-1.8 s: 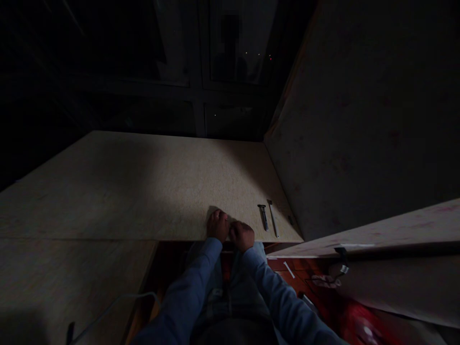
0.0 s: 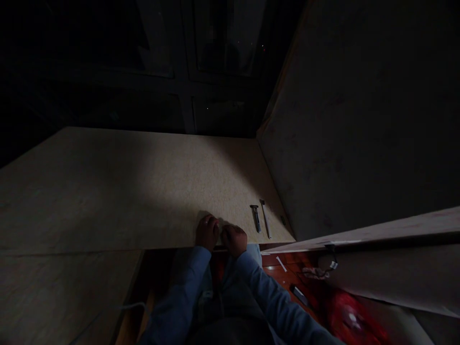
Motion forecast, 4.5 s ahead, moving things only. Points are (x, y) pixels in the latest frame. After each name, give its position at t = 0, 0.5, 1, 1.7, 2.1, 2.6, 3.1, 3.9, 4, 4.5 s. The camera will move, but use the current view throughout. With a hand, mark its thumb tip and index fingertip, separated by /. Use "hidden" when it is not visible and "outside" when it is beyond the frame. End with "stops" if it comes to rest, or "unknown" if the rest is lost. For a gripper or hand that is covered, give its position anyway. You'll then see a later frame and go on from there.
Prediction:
right hand: (224, 232)/(222, 229) (223, 231)/(220, 229) (223, 232)/(220, 230) (264, 219)/(259, 216) (263, 218)/(261, 215) (255, 216)/(256, 217) (278, 220)/(280, 221) (275, 211)/(272, 205) (274, 210)/(270, 204) (276, 212)/(269, 208)

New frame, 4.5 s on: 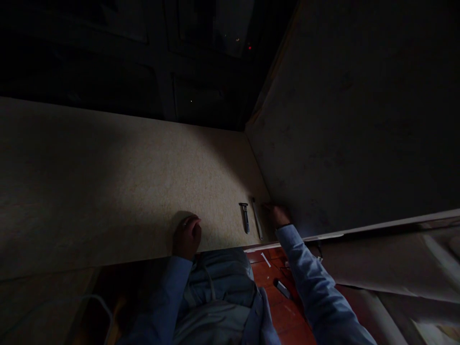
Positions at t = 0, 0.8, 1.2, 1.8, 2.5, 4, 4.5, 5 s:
razor cartridge in clear plastic case: hidden hidden hidden (218, 215) (187, 211) (176, 210) stops
left hand: (196, 224)/(201, 221) (197, 225)/(202, 223) (196, 225)/(201, 223) (200, 225)/(201, 220) (188, 216)/(184, 209) (180, 219)/(176, 210) (181, 219)/(181, 213) (180, 221)/(176, 210)
right hand: (267, 210)/(260, 206) (264, 215)/(261, 211) (264, 211)/(266, 203) (220, 222)/(223, 211) (196, 222)/(195, 213) (199, 222)/(194, 219) (199, 225)/(193, 222) (214, 233)/(208, 232)

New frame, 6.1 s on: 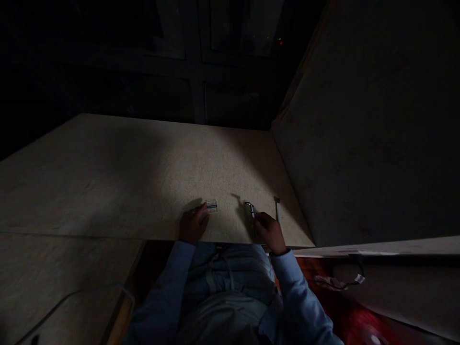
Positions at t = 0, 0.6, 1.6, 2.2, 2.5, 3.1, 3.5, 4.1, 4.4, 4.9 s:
dark-handled razor: (252, 214) (243, 211) (221, 224) (219, 233) (220, 234) (221, 224) stops
left hand: (208, 214)/(207, 204) (209, 212)/(207, 203) (219, 219)/(221, 221) (220, 223)/(224, 233) (221, 226)/(225, 234) (223, 217)/(224, 226) stops
right hand: (254, 221)/(252, 218) (245, 218)/(244, 214) (223, 238)/(220, 229) (232, 230)/(230, 218) (227, 233)/(226, 221) (232, 221)/(226, 218) (229, 223)/(226, 217) (234, 224)/(228, 215) stops

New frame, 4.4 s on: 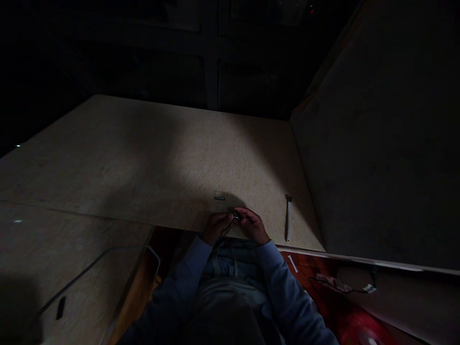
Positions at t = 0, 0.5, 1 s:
left hand: (233, 215)/(233, 225) (231, 212)/(231, 223) (232, 213)/(233, 215)

